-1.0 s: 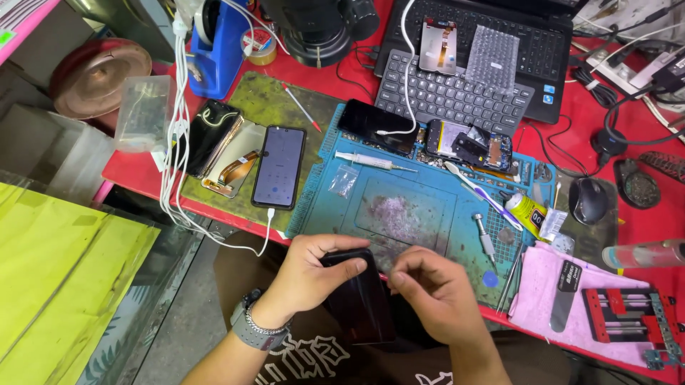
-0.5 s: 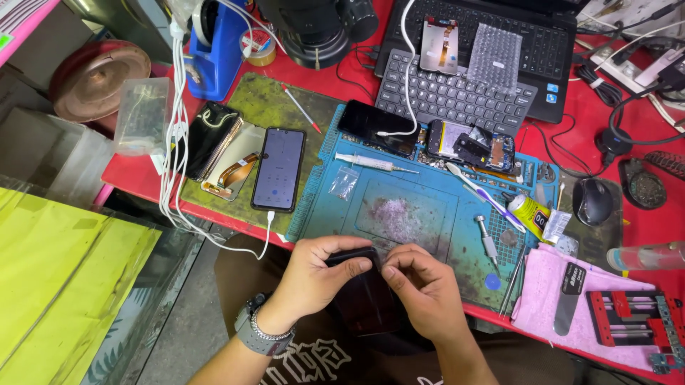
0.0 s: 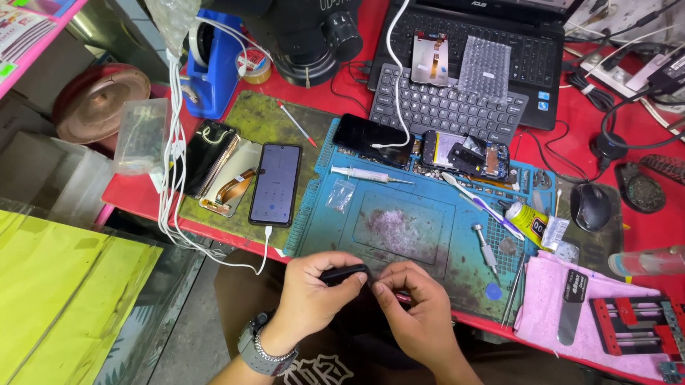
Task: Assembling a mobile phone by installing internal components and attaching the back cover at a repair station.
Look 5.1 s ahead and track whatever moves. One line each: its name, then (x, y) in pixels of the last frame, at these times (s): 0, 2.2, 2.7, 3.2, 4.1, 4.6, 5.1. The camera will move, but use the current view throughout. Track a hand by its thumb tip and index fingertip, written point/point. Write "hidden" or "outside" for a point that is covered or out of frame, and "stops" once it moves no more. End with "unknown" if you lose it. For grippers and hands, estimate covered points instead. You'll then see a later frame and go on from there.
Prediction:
dark glossy smartphone with back cover: (351, 287) hidden hidden (383, 275) (389, 290) (344, 234) (357, 239)
left hand: (363, 274)/(366, 271) (175, 74)/(180, 73) (190, 134)/(184, 117) (366, 330)/(381, 268) (379, 334)/(385, 305) (369, 269)/(373, 260) (379, 269)/(374, 263)

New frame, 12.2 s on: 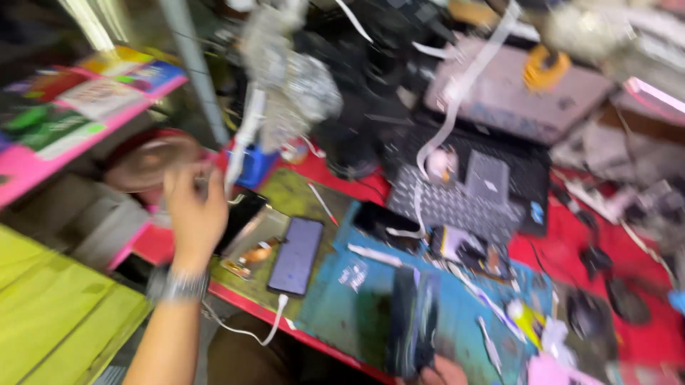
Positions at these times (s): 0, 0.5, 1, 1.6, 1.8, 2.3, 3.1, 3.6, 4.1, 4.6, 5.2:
dark glossy smartphone with back cover: (413, 321) outside outside (377, 378) (376, 376) (379, 374) (377, 373) outside (379, 366) (426, 347) (422, 348)
left hand: (224, 181)/(220, 185) outside/(390, 365) outside (395, 380)/(386, 356) (395, 377)/(386, 357) (397, 377)/(387, 357) (395, 373)/(388, 355) (394, 380)/(394, 359) (392, 355)/(392, 335) (219, 152)/(221, 148) (227, 152)/(231, 151)
right hand: (424, 373)/(405, 378) outside/(413, 381) (415, 380)/outside outside outside outside (404, 376)/outside outside outside/(395, 375) (438, 376)/(431, 352) (434, 375)/(427, 351)

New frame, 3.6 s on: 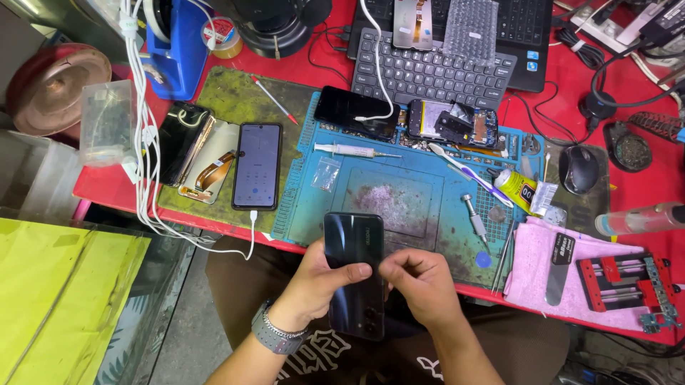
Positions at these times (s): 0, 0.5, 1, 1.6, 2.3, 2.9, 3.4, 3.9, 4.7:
dark glossy smartphone with back cover: (355, 275) (356, 255) (410, 228) (406, 230) (352, 266) (364, 302) (364, 279) (352, 259) (346, 250)
left hand: (368, 266)/(368, 246) (361, 243)/(364, 223) (120, 55)/(122, 48) (136, 55)/(140, 52) (322, 256)/(321, 204) (366, 309)/(386, 264) (372, 279)/(374, 257) (353, 245)/(355, 233) (367, 248)/(347, 236)
right hand: (379, 269)/(382, 277) (381, 284)/(377, 260) (423, 252)/(416, 232) (419, 252)/(411, 232) (395, 270)/(384, 251) (408, 269)/(401, 261) (415, 259)/(416, 269) (388, 268)/(387, 274) (383, 266)/(385, 275)

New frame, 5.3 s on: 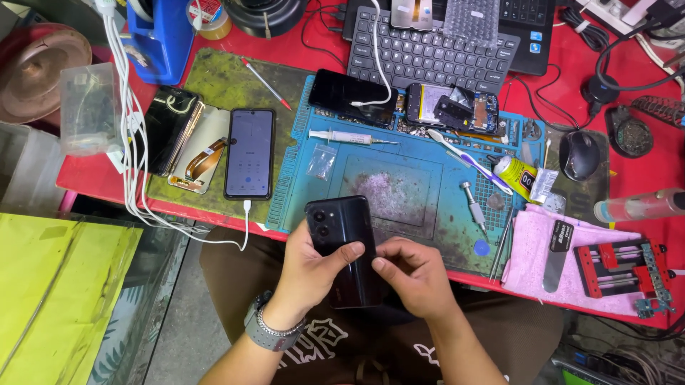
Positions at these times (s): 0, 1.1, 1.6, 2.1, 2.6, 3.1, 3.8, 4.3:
dark glossy smartphone with back cover: (346, 250) (412, 216) (410, 221) (402, 224) (397, 222) (343, 261) (335, 225) (337, 223)
left hand: (361, 244)/(348, 223) (112, 30)/(126, 31) (98, 36)/(104, 34) (110, 25)/(117, 28) (62, 51)/(67, 51) (353, 275)/(371, 234) (355, 237)/(355, 217) (358, 233)/(352, 225)
right hand: (375, 260)/(373, 259) (423, 230)/(414, 223) (429, 235)/(423, 221) (420, 236)/(412, 221) (413, 234)/(403, 221) (396, 246)/(391, 235) (394, 267)/(396, 282) (383, 264)/(383, 272)

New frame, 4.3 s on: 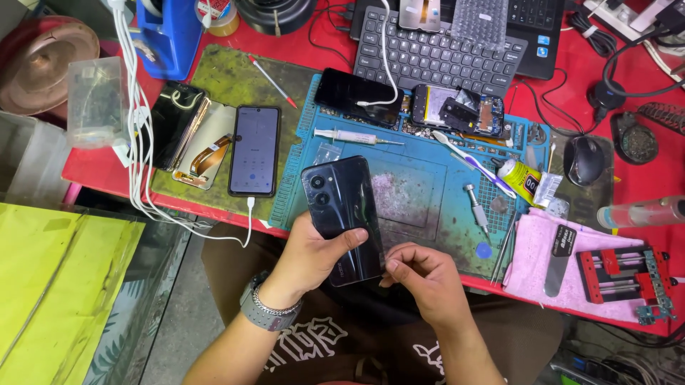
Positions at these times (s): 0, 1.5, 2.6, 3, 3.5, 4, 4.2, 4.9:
dark glossy smartphone with back cover: (344, 220) (339, 214) (422, 185) (414, 189) (414, 194) (385, 264) (374, 286) (375, 275)
left hand: (365, 231)/(358, 223) (358, 222)/(351, 210) (97, 13)/(109, 20) (125, 26)/(131, 26) (115, 72)/(101, 61) (393, 290)/(402, 226) (388, 297)/(404, 231) (395, 263)/(398, 234)
right hand: (388, 263)/(387, 271) (389, 260)/(393, 238) (434, 230)/(431, 210) (430, 230)/(428, 207) (429, 233)/(425, 214) (381, 255)/(387, 250) (444, 234)/(436, 226) (443, 251)/(442, 261)

